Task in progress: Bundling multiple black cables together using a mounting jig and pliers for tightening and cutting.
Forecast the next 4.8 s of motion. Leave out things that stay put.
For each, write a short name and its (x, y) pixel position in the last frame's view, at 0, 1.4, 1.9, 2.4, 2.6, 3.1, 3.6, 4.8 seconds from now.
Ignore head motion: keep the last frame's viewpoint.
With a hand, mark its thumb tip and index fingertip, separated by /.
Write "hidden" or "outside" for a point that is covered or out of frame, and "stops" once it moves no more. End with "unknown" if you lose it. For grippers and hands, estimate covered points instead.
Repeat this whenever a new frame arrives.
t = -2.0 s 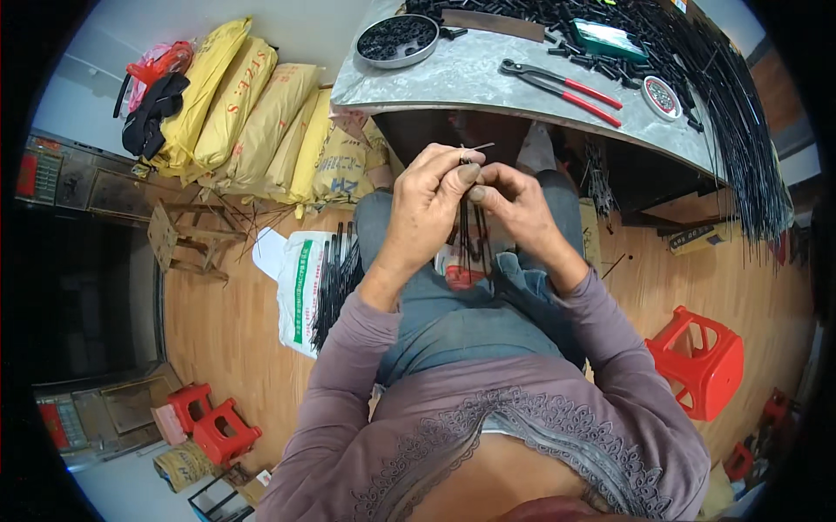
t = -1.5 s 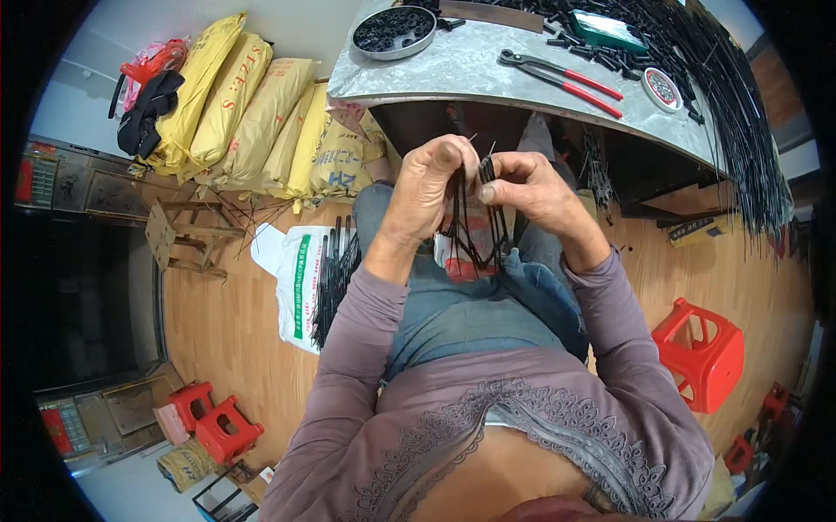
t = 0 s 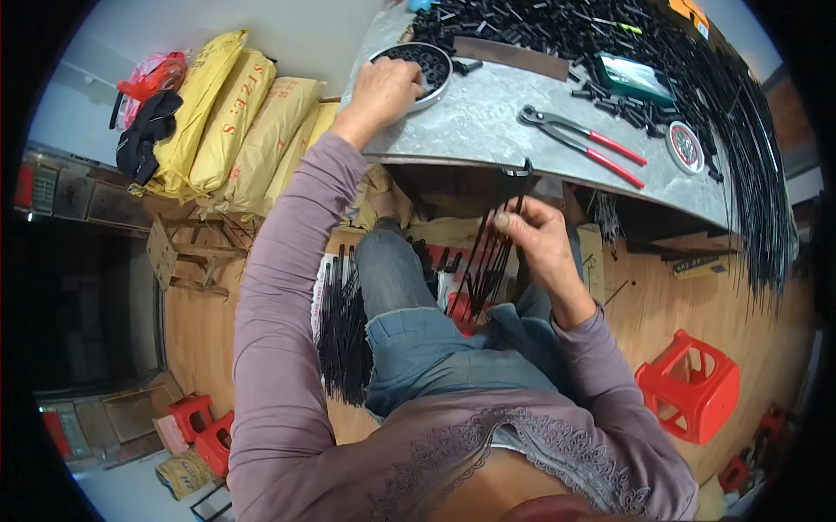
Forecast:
bundle of black umbrella ribs: (494, 248) (475, 271) (468, 275) (470, 274) (471, 274) (476, 272) (481, 275) (491, 288)
black plastic umbrella runner: hidden (472, 193) (467, 199) (471, 198) (474, 198) (479, 195) (483, 198) (477, 217)
left hand: (417, 85)/(411, 81) (466, 184)/(488, 173) (452, 185)/(468, 181) (472, 172)/(465, 178) (474, 167)/(464, 177) (482, 165)/(469, 175) (488, 175)/(473, 179) (476, 228)/(472, 200)
right hand: (497, 219)/(493, 222) (470, 243)/(470, 245) (465, 248)/(463, 249) (465, 244)/(463, 247) (465, 242)/(466, 246) (470, 242)/(468, 245) (470, 239)/(473, 246) (483, 233)/(486, 241)

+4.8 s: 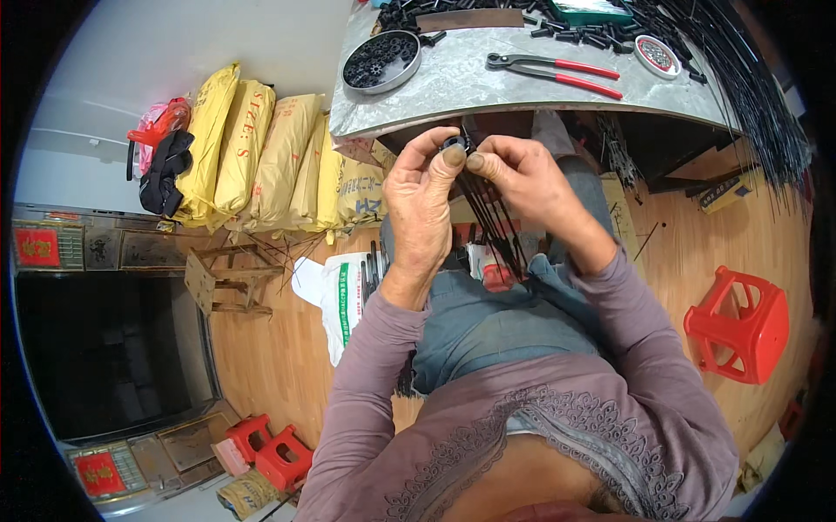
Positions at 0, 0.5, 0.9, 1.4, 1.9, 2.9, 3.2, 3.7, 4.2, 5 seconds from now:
bundle of black umbrella ribs: (489, 209) (500, 220) (502, 220) (493, 217) (468, 221) (460, 236) (456, 231) (464, 246) (454, 248) (451, 258)
black plastic umbrella runner: (455, 144) (459, 157) (466, 151) (451, 145) (433, 155) (414, 168) (398, 168) (412, 198) (388, 212) (419, 191)
red-handled pliers: (553, 70) (553, 70) (553, 70) (553, 70) (553, 70) (553, 70) (553, 70) (553, 70) (550, 68) (510, 158)
left hand: (454, 151)/(448, 131) (451, 162)/(453, 136) (441, 143)/(470, 128) (468, 145)/(459, 138) (449, 159)/(442, 146) (445, 175)/(442, 170) (406, 161)/(423, 159) (365, 189)/(416, 187) (337, 199)/(399, 202) (375, 179)/(442, 182)
right hand: (468, 159)/(476, 171) (466, 170)/(487, 182) (465, 169)/(491, 179) (458, 168)/(483, 174) (457, 171)/(460, 174) (449, 190)/(454, 193) (457, 172)/(447, 142) (434, 192)/(443, 186) (553, 66)/(565, 59) (542, 164)/(523, 144)

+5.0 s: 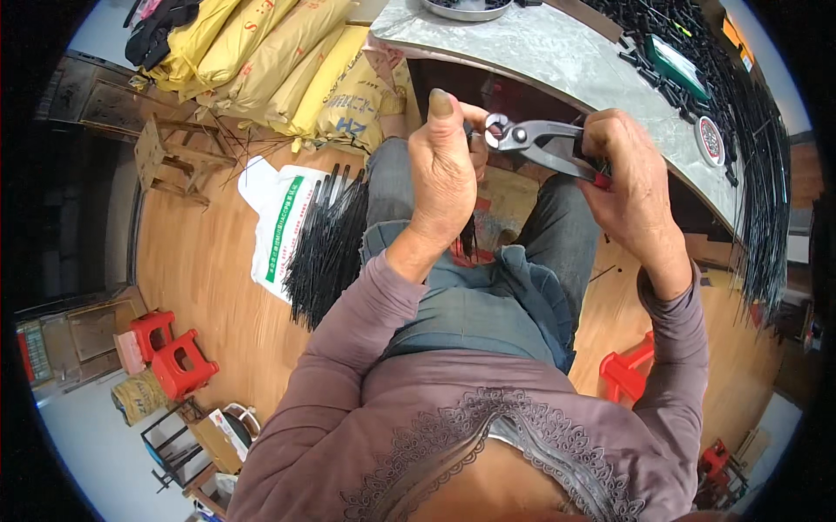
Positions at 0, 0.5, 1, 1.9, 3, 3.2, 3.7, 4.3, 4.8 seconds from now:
bundle of black umbrella ribs: (469, 219) (467, 224) (464, 221) hidden hidden hidden (475, 218) (491, 203) (511, 202)
black plastic umbrella runner: (468, 132) (465, 148) (463, 165) (450, 176) (462, 167) (466, 161) (433, 157) (453, 138) (456, 131)
red-handled pliers: (568, 150) (531, 222) (536, 251) (524, 256) (523, 258) (514, 257) (610, 168) (706, 113) (716, 116)
left hand: (432, 94)/(492, 135) (437, 105)/(489, 148) (427, 116)/(482, 166) (425, 126)/(480, 173) (439, 125)/(489, 176) (446, 118)/(491, 169) (404, 107)/(449, 164) (428, 90)/(469, 142) (425, 80)/(480, 133)
right hand: (592, 172)/(598, 146) (546, 250)/(544, 228) (543, 267)/(534, 277) (527, 279)/(522, 298) (514, 266)/(513, 306) (504, 261)/(505, 305) (618, 182)/(621, 164) (707, 129)/(707, 124) (709, 128)/(715, 133)

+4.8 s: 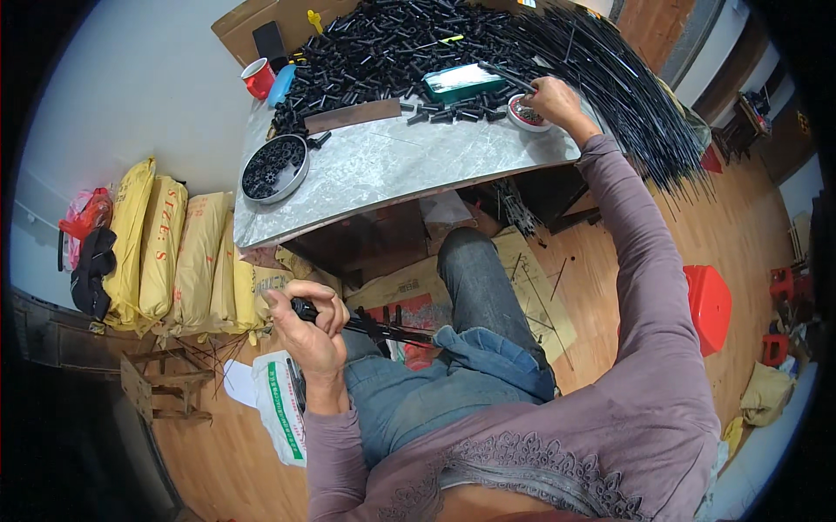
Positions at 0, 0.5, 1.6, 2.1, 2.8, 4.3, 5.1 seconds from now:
bundle of black umbrella ribs: (370, 328) (386, 326) (349, 374) (350, 377) hidden (352, 382) (339, 372)
black plastic umbrella runner: (303, 309) (351, 288) (313, 321) (317, 320) hidden hidden (310, 331)
red-handled pliers: (522, 84) (425, 149) (384, 249) (392, 248) (396, 246) (398, 296) (459, 325)
left hand: (263, 292)/(321, 297) (312, 277)/(366, 262) (275, 324)/(318, 286) (281, 323)/(324, 283) (288, 319)/(331, 282) (281, 333)/(324, 300) (270, 321)/(338, 315)
right hand: (525, 99)/(534, 96) (399, 184)/(391, 191) (317, 305)/(321, 312) (323, 306)/(326, 310) (325, 305)/(330, 310) (324, 339)/(315, 316) (384, 370)/(375, 363)

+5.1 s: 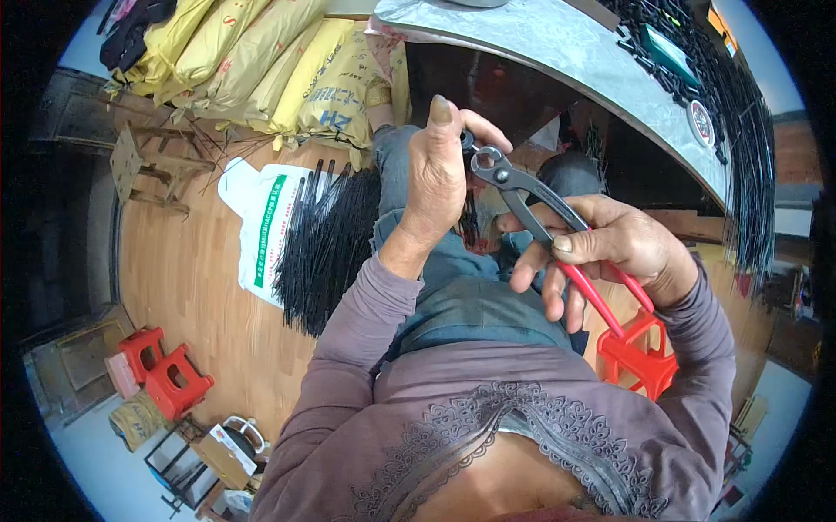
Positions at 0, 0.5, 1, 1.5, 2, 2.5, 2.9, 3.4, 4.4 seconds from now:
black plastic umbrella runner: (466, 142) (481, 154) (471, 155) (491, 155) (480, 134) hidden hidden hidden hidden
red-handled pliers: (558, 238) (563, 251) (558, 194) (592, 221) (540, 200) (625, 63) (625, 68) (640, 87) (640, 87)
bundle of black umbrella ribs: hidden hidden hidden hidden hidden hidden hidden (754, 145) (760, 118)
left hand: (435, 99)/(499, 147) (455, 114)/(512, 163) (447, 107)/(512, 165) (473, 98)/(522, 166) (451, 82)/(513, 140) unknown
right hand: (558, 241)/(513, 226) (554, 260)/(521, 255) (566, 227)/(548, 194) (574, 238)/(560, 233) (524, 204)/(518, 189) (610, 65)/(628, 57) (603, 63)/(616, 54) (740, 127)/(743, 128) (752, 90)/(756, 106)

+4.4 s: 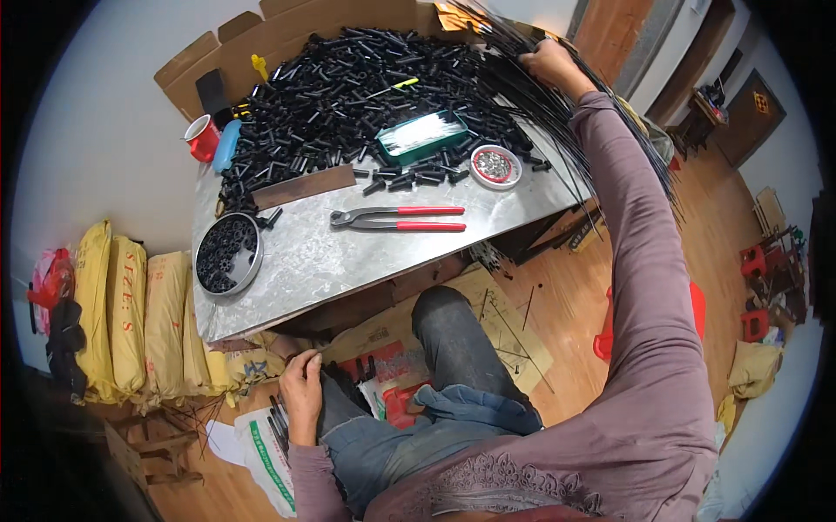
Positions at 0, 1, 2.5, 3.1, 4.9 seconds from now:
bundle of black umbrella ribs: (549, 72) (147, 206) (255, 140) (273, 145) (207, 185)
left hand: (316, 358)/(314, 354) (141, 227)/(259, 147) (193, 73)/(225, 70) (223, 83)/(234, 76) (184, 135)/(198, 117)
right hand: (520, 56)/(537, 65) (253, 196)/(245, 157) (283, 205)/(284, 195) (326, 196)/(327, 174) (318, 160)/(317, 145)

